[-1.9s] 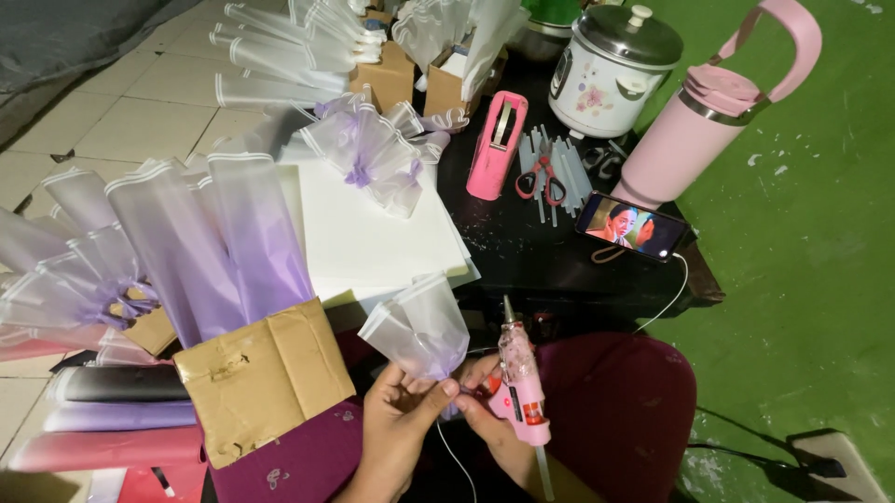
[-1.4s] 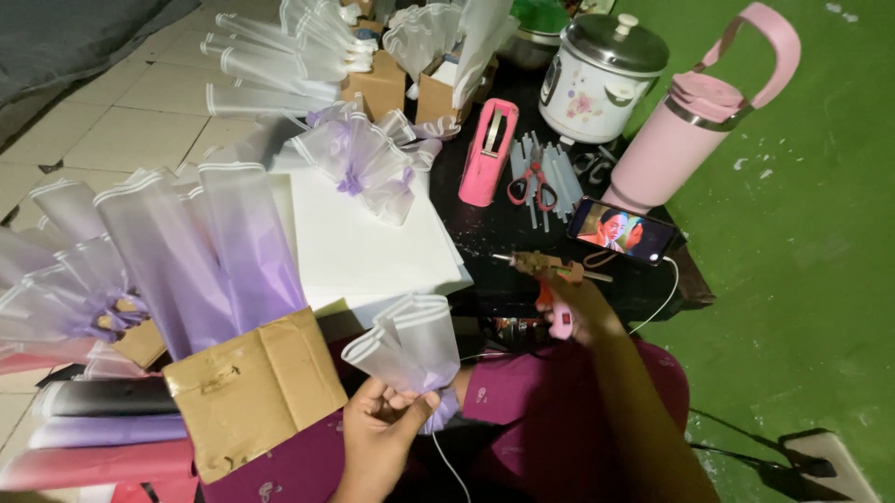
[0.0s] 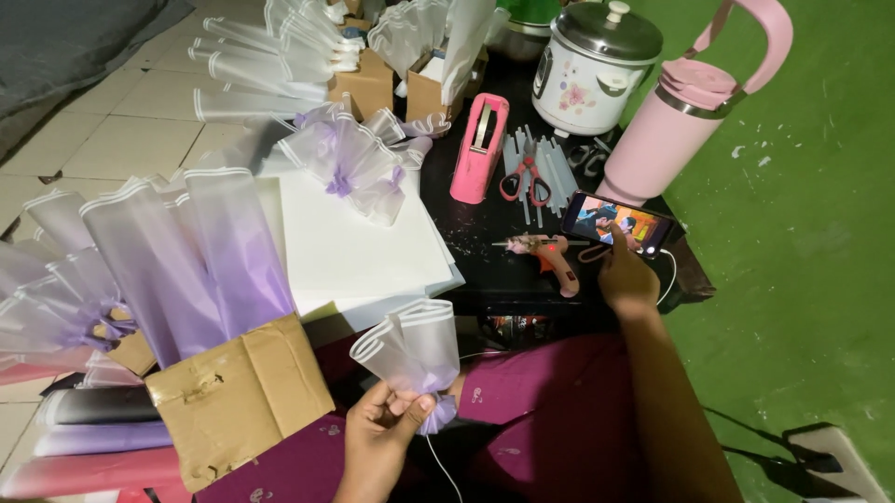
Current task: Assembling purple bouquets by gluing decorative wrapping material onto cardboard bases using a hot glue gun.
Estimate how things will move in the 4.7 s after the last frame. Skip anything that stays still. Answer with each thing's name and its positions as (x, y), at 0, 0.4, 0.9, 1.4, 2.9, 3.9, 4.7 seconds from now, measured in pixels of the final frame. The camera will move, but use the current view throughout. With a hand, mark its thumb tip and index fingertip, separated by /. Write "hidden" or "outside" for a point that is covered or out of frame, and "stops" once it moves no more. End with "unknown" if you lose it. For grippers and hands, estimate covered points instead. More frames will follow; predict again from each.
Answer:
pink hot glue gun: (548, 254) (548, 254) (548, 254) (546, 254) (502, 425) (497, 430) (486, 418)
small pleated purple-white wrap fan: (413, 358) (412, 358) (419, 351) (386, 370) (335, 382) (333, 382) (288, 374)
left hand: (430, 403)/(426, 401) (426, 401)/(422, 396) (427, 406)/(418, 382) (422, 421)/(414, 402) (380, 437)/(357, 382) (379, 431)/(357, 389) (340, 420)/(330, 392)
right hand: (612, 258)/(616, 224) (610, 257)/(622, 223) (604, 260)/(623, 235) (557, 269)/(566, 281) (502, 448)/(473, 432) (475, 459)/(455, 421) (470, 443)/(460, 412)

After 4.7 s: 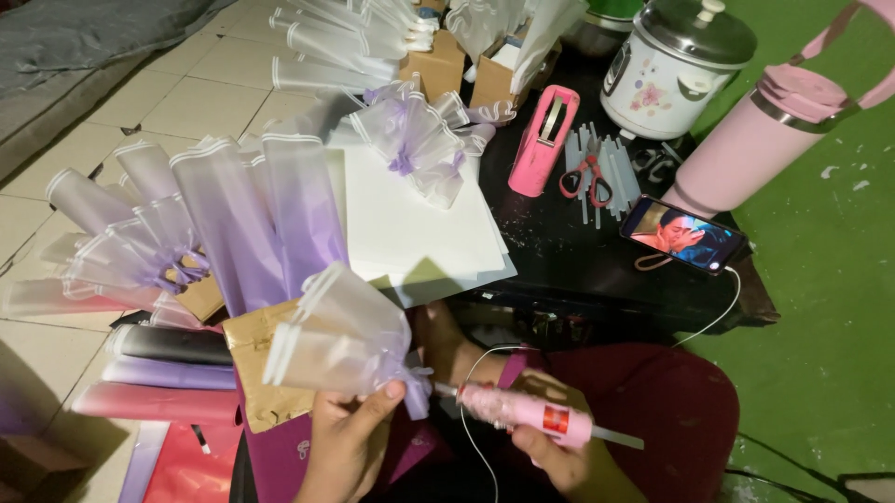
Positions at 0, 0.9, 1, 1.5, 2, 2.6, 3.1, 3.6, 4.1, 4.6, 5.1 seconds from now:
pink hot glue gun: (529, 415) (575, 234) stops
small pleated purple-white wrap fan: (350, 342) (249, 374) (246, 373) (240, 379) (141, 330) (204, 309) (222, 313) (231, 315) (217, 326) (202, 334) (213, 330)
cardboard base with tall purple wraps: (273, 310) (273, 310) (273, 310) (273, 310) (272, 319) (264, 345) (258, 354) (252, 358) (249, 362) (271, 356) (266, 360)
left hand: (394, 394)/(386, 365) (312, 421)/(286, 378) (310, 419)/(286, 375) (306, 427)/(289, 388) (194, 381)/(179, 388) (224, 368)/(212, 345) (240, 380)/(223, 351) (243, 395)/(226, 354) (236, 393)/(220, 358) (232, 399)/(220, 372) (243, 399)/(229, 388)
right hand: (519, 436)/(511, 404) (636, 286)/(624, 271) (640, 322)/(635, 299) (792, 382)/(739, 378) (349, 312)/(339, 288) (286, 337)/(279, 327) (282, 345)/(274, 332) (288, 346)/(280, 337) (296, 350)/(285, 336) (276, 350)/(267, 341) (292, 349)/(283, 343)

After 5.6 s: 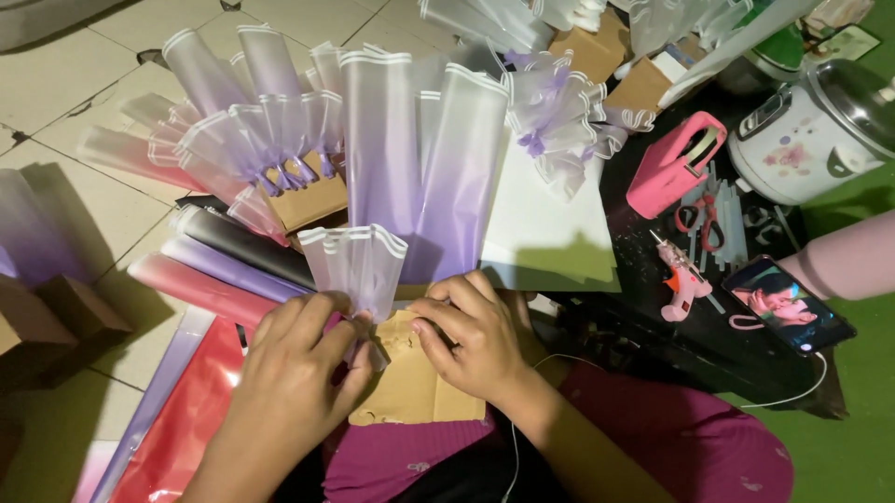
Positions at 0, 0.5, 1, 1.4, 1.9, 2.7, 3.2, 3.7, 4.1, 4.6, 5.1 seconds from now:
small pleated purple-white wrap fan: (355, 274) (392, 303) (391, 318) (379, 323) (376, 313) (381, 305) (398, 267) (390, 276) (392, 269) (439, 260) (426, 254)
cardboard base with tall purple wraps: (399, 324) (422, 338) (419, 348) (413, 350) (413, 349) (418, 344) (424, 320) (422, 328) (433, 325) (438, 305) (448, 293)
left hand: (367, 348)/(359, 329) (343, 363)/(310, 322) (405, 395)/(388, 316) (395, 377)/(392, 324) (388, 366)/(392, 318) (389, 355)/(392, 322) (387, 328)/(376, 284) (386, 335)/(387, 300) (378, 332)/(386, 301) (422, 349)/(371, 264) (376, 392)/(336, 323)
right hand: (417, 321)/(410, 307) (435, 330)/(430, 322) (423, 358)/(425, 308) (395, 358)/(403, 299) (390, 346)/(400, 296) (396, 337)/(400, 306) (426, 312)/(426, 303) (406, 318)/(406, 306) (402, 312)/(414, 313) (448, 285)/(447, 272) (871, 474)/(841, 437)

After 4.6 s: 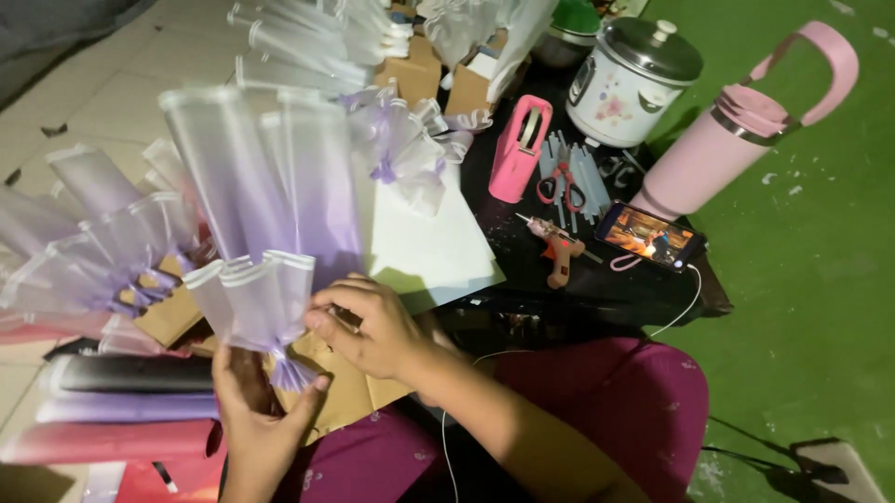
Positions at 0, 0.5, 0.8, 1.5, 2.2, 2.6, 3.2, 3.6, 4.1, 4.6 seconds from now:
small pleated purple-white wrap fan: (260, 307) (239, 304) stops
left hand: (322, 388)/(237, 329) (293, 448)/(221, 400) (292, 449)/(221, 417) (283, 440)/(222, 413) stops
right hand: (312, 320)/(310, 308) (667, 338)/(642, 319) outside outside (878, 450)/outside (864, 447)/outside (857, 441)/outside (869, 453)/outside (891, 450)/outside (883, 450)/outside

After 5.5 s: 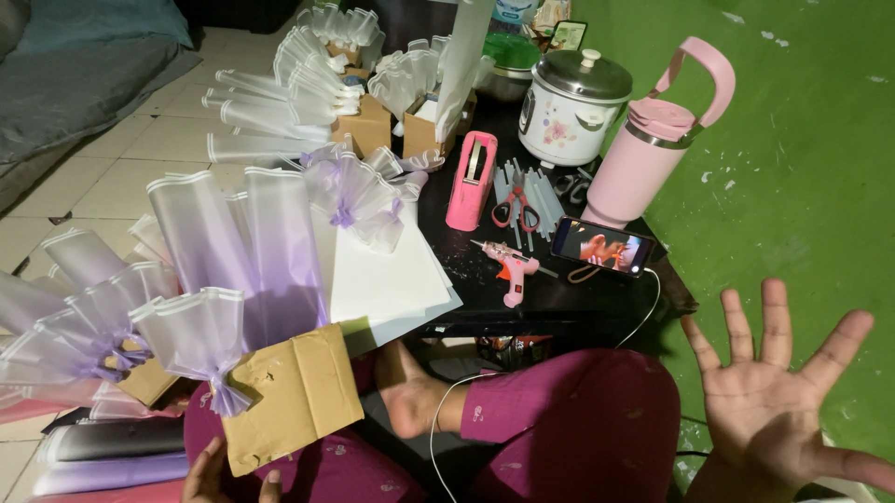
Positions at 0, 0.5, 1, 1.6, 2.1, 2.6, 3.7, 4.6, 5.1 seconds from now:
small pleated purple-white wrap fan: (382, 229) (382, 229) (382, 229) (382, 229) (388, 216) (414, 218) (406, 453) (397, 452) (396, 449)
left hand: (271, 470)/(211, 448) (272, 476)/(213, 448) (455, 471)/(431, 455) (414, 271)/(397, 249) (419, 254)/(409, 238) (435, 238)/(412, 218) (377, 460)/(369, 446) (378, 470)/(373, 454) (380, 468)/(376, 452)
right hand: outside/(863, 318) (893, 469)/(861, 316) outside/(887, 314) outside outside/(862, 321) (862, 410)/(825, 331) (797, 410)/(803, 428) (763, 402)/(812, 430) (771, 412)/(805, 437)

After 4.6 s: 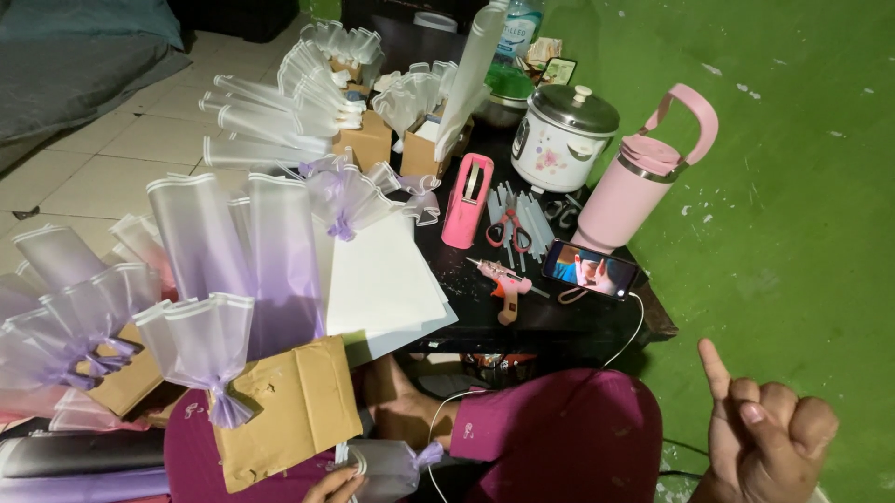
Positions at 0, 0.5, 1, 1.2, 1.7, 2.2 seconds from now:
right hand: (757, 420)/(803, 447) (768, 428)/(798, 453) (770, 427)/(790, 452) (770, 429)/(790, 454) (767, 427)/(794, 450) (775, 435)/(796, 448)

